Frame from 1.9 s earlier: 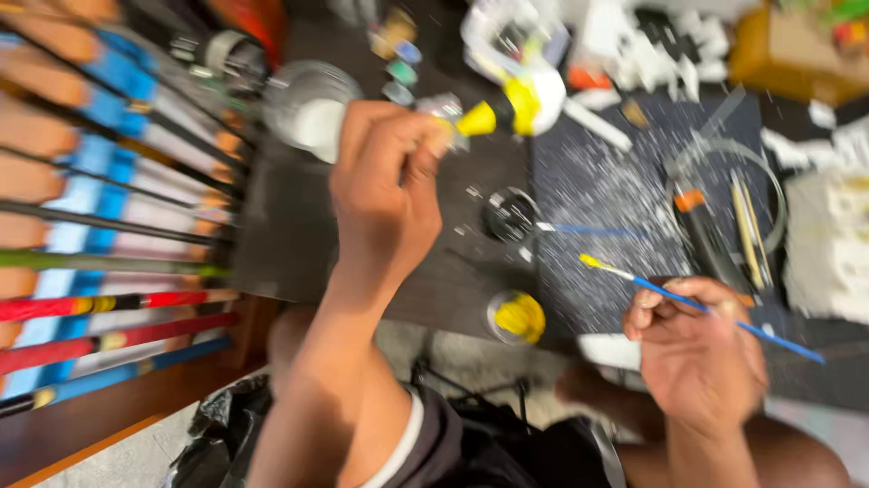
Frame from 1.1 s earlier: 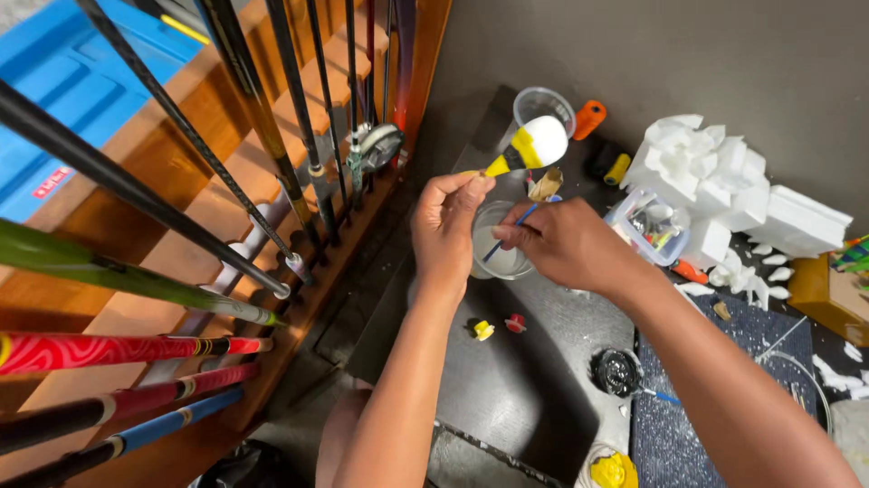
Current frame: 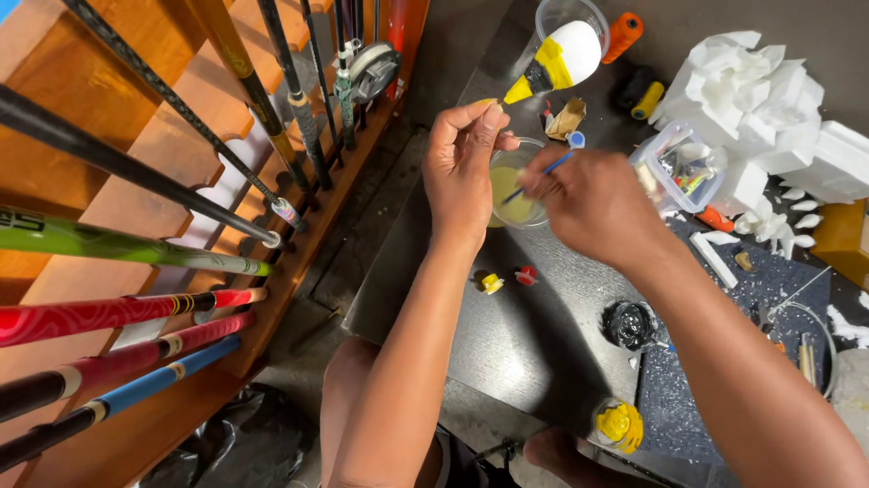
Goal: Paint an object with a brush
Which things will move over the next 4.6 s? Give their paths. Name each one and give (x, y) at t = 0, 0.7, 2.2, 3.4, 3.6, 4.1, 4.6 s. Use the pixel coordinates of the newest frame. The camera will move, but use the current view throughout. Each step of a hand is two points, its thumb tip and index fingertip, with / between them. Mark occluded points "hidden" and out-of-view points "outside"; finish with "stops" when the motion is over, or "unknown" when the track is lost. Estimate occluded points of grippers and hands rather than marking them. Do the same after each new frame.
yellow, black and white foam fishing float: (555, 64) (549, 60) (551, 56) (555, 64) (554, 62) (533, 62) (529, 68)
blue paintbrush with yellow-stained bristles: (539, 176) (550, 166) (597, 145) (632, 175) (655, 179) (648, 241) (805, 296)
left hand: (491, 111)/(490, 103) (488, 115)/(489, 111) (490, 114)/(489, 107) (493, 118)/(491, 109) (490, 116)/(488, 107) (490, 113)/(485, 118) (490, 112)/(479, 117)
right hand: (534, 168)/(535, 177) (531, 164)/(542, 184) (598, 134)/(578, 157) (644, 154)/(620, 173) (679, 158)/(646, 175) (658, 263)/(639, 239) (786, 334)/(824, 308)

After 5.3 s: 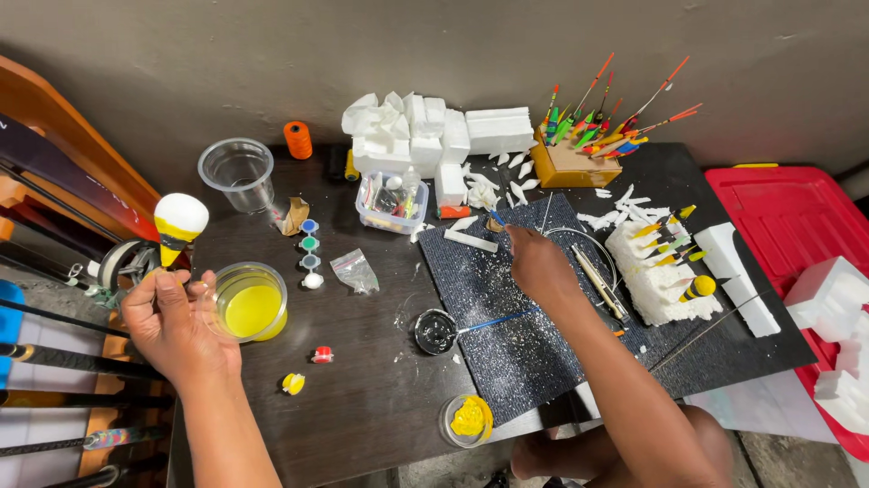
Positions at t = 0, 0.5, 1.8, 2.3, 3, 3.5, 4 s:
yellow, black and white foam fishing float: (178, 228) (179, 228) (176, 225) (175, 226) (177, 225) (176, 224) (146, 241)
blue paintbrush with yellow-stained bristles: (508, 230) (518, 231) (539, 224) (535, 229) (534, 237) (539, 263) (543, 443)
left hand: (161, 278)/(163, 282) (162, 278)/(163, 280) (157, 278)/(157, 280) (156, 278)/(158, 280) (158, 278)/(156, 281) (154, 279)/(155, 279) (138, 301)/(139, 300)
right hand: (524, 248)/(509, 227) (527, 242)/(512, 221) (557, 239)/(547, 225) (554, 243)/(544, 229) (552, 255)/(540, 240) (544, 288)/(542, 264) (552, 451)/(539, 445)

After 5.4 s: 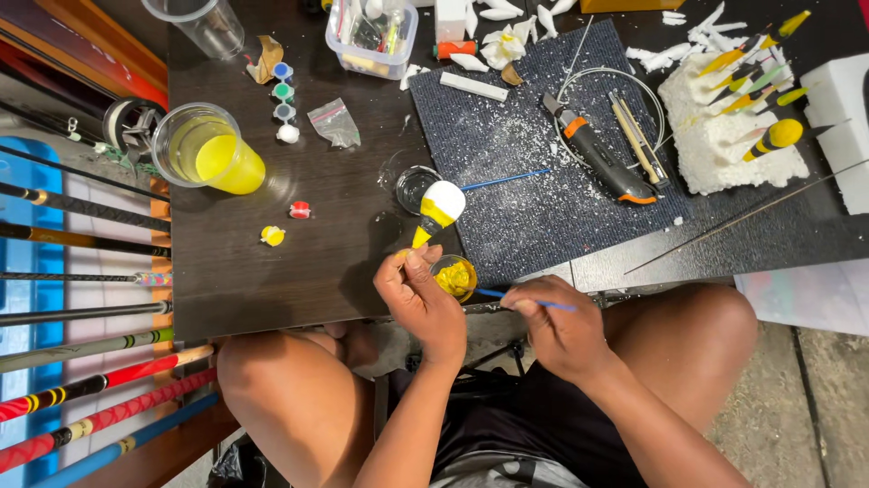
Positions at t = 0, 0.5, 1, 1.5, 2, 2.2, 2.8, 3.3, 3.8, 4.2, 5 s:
yellow, black and white foam fishing float: (437, 213) (487, 220) (517, 240) stops
blue paintbrush with yellow-stained bristles: (516, 298) (602, 269) (604, 265) (597, 284) (602, 293) (597, 288) (603, 290) (604, 295) stops
left hand: (410, 260)/(406, 257) (449, 255)/(448, 255) (476, 268)/(485, 262) (483, 261)/(494, 263) (469, 265)/(488, 262) (460, 271)/(489, 261) (456, 279)/(486, 262) (457, 284)/(488, 262) (464, 273)/(490, 262) (462, 269)/(487, 262) (475, 264)/(489, 261)
right hand: (523, 299)/(508, 299) (627, 264)/(624, 267) (600, 266)/(592, 260) (589, 280)/(572, 276) (589, 287)/(574, 284) (586, 282)/(571, 277) (589, 284)/(578, 282) (589, 285)/(573, 286) stops

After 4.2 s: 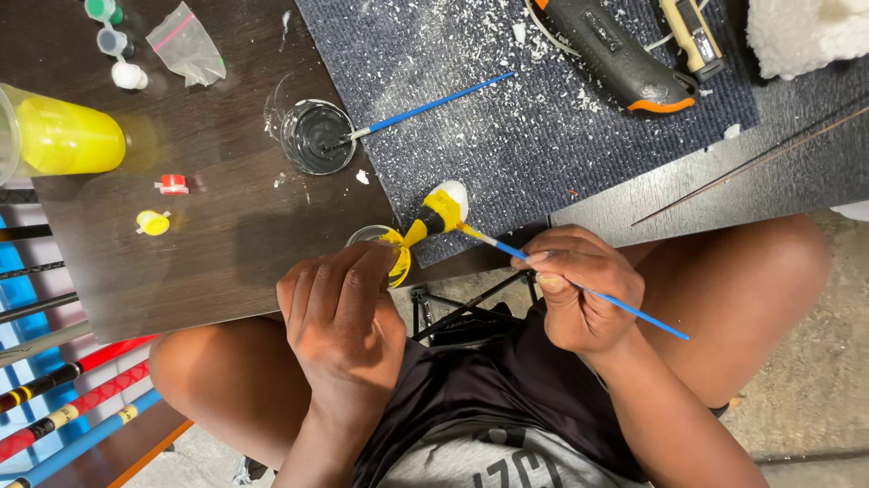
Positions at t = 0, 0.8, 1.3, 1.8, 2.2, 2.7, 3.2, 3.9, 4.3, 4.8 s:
yellow, black and white foam fishing float: (439, 211) (436, 209) (438, 210) (444, 218) (447, 221) (449, 230) (450, 228) (434, 226) (440, 226) (444, 224)
blue paintbrush with yellow-stained bristles: (572, 281) (565, 284) (561, 293) (571, 284) (575, 283) (594, 314) (597, 312) (593, 267) (584, 262) (572, 279)
left hand: (359, 266)/(390, 255) (373, 261)/(392, 255) (371, 265)/(393, 262) (368, 267)/(396, 257) (363, 269)/(400, 259) (359, 273)/(399, 261) (365, 280)/(401, 267) (363, 248)/(389, 242) (393, 226)/(406, 236) (394, 220)/(408, 237)
right hand: (548, 272)/(540, 263) (545, 278)/(538, 263) (540, 283)/(533, 272) (551, 276)/(543, 264) (554, 276)/(544, 262) (577, 309)/(568, 293) (579, 305)/(567, 292) (577, 266)/(566, 252) (564, 258)/(545, 250) (551, 270)/(540, 261)

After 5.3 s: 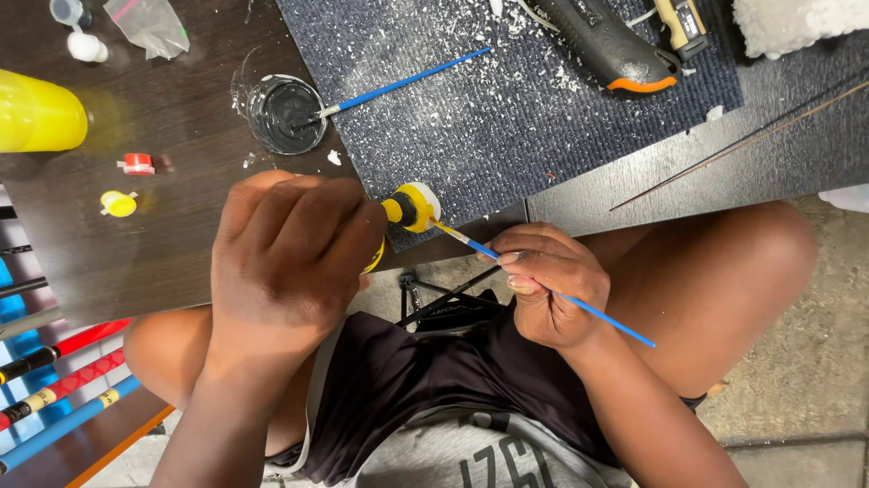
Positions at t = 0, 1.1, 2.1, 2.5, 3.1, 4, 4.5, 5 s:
blue paintbrush with yellow-stained bristles: (542, 282) (545, 249) (561, 230) (558, 225) (571, 189) (566, 204) (558, 195) (561, 186)
left hand: (327, 210)/(366, 224) (351, 189)/(361, 220) (356, 192)/(369, 221) (348, 193)/(363, 228) (342, 261)/(361, 223) (358, 305)/(361, 206) (343, 288)/(367, 217) (327, 239)/(374, 225)
right hand: (522, 275)/(513, 265) (520, 243)/(522, 245) (540, 226)/(534, 220) (537, 221)/(529, 215) (554, 182)/(540, 190) (553, 197)/(539, 212) (536, 190)/(528, 200) (543, 179)/(533, 194)

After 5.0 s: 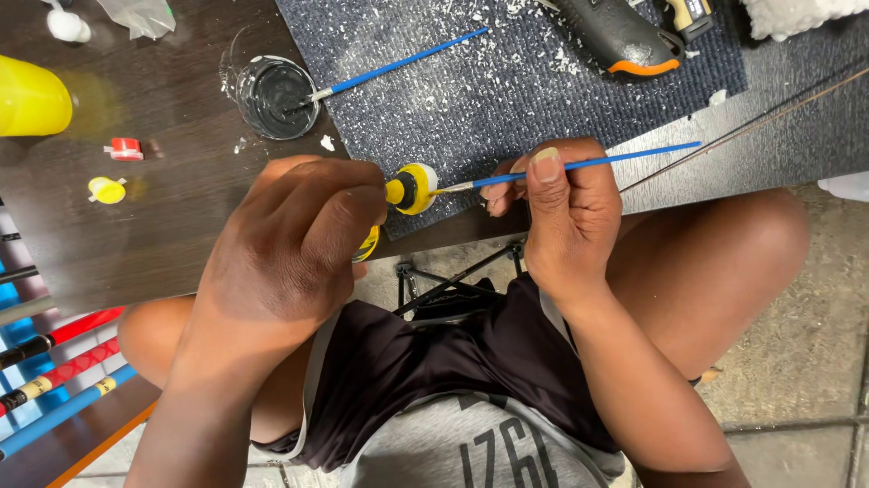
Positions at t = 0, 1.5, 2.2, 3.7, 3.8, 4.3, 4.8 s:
yellow, black and white foam fishing float: (410, 188) (417, 190) (419, 187) (432, 196) (431, 196) (430, 191) (418, 193)
blue paintbrush with yellow-stained bristles: (565, 167) (591, 165) (572, 188) (592, 169) (594, 173) (591, 179) (571, 181)
left hand: (324, 221)/(372, 206) (379, 236)/(377, 194) (358, 233)/(382, 187) (418, 265)/(378, 245) (410, 265)/(383, 241) (409, 256)/(380, 200) (358, 271)/(376, 199)
right hand: (546, 160)/(535, 175) (595, 156)/(573, 165) (551, 184)/(536, 193) (579, 163)/(560, 175) (581, 167)/(565, 179) (578, 173)/(564, 185) (551, 176)/(540, 190)

